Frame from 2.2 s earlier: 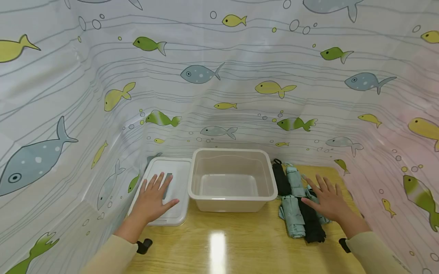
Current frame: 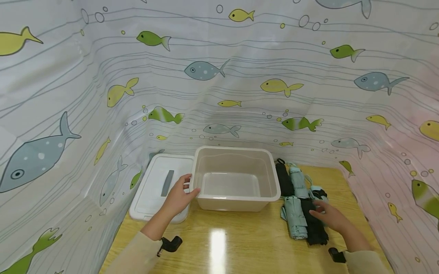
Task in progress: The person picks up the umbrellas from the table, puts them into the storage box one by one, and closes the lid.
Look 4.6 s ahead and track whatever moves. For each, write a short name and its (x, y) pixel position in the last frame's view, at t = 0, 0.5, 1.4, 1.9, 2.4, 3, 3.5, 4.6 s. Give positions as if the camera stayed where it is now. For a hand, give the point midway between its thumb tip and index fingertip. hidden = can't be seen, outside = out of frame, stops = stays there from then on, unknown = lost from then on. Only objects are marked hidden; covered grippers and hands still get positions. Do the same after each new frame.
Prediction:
black folded umbrella: (314, 222) (314, 222) (314, 221) (314, 222) (313, 222) (315, 223) (321, 220) (311, 188)
right hand: (309, 208) (308, 213) (309, 214) (309, 213) (309, 214) (310, 216) (318, 211) (308, 178)

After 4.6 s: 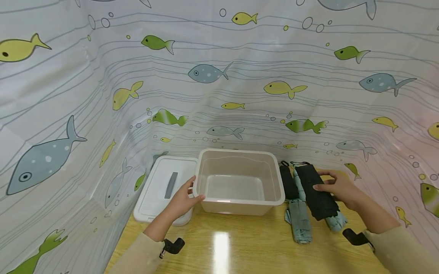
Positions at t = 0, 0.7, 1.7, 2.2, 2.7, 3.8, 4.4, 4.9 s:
black folded umbrella: (316, 191) (289, 171) (242, 171) (232, 180) (228, 185) (219, 189) (213, 188) (213, 188)
right hand: (313, 181) (283, 159) (235, 164) (226, 174) (222, 179) (213, 184) (208, 187) (209, 187)

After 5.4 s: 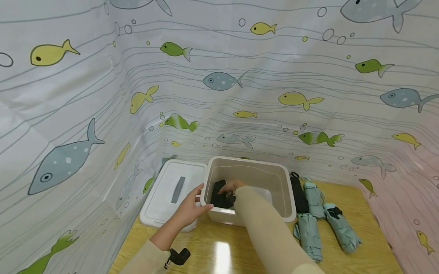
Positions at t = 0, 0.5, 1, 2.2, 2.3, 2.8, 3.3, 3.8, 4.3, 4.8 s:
right hand: (217, 194) (217, 192) (220, 186) (246, 183) (251, 185) (272, 187) (297, 199) (310, 213) (310, 224) (309, 230)

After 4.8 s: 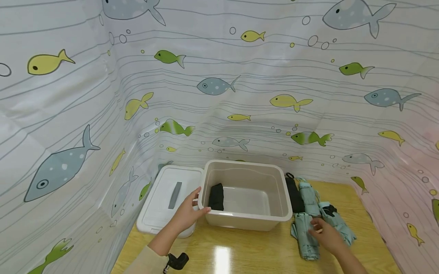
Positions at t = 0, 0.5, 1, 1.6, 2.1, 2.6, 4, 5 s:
light teal folded umbrella: (306, 236) (306, 236) (306, 235) (306, 236) (308, 238) (308, 239) (311, 200) (274, 186)
right hand: (305, 228) (305, 227) (302, 227) (302, 228) (303, 229) (305, 230) (310, 191) (268, 177)

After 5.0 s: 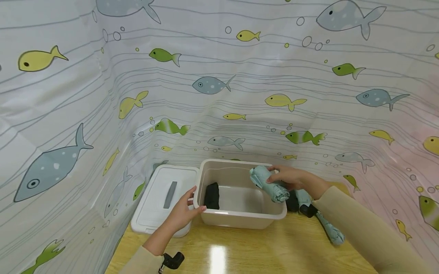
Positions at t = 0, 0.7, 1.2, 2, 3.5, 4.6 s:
light teal folded umbrella: (270, 184) (245, 187) (239, 192) (231, 194) (228, 197) (227, 197)
right hand: (263, 176) (238, 181) (233, 190) (227, 193) (224, 198) (225, 194)

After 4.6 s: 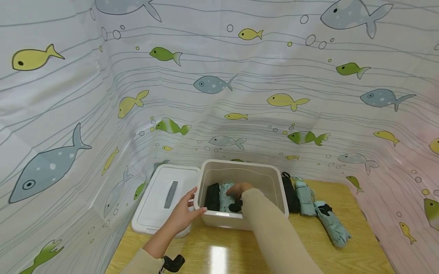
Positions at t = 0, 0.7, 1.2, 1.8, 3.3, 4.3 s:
right hand: (226, 195) (227, 183) (232, 180) (252, 177) (318, 192) (333, 212)

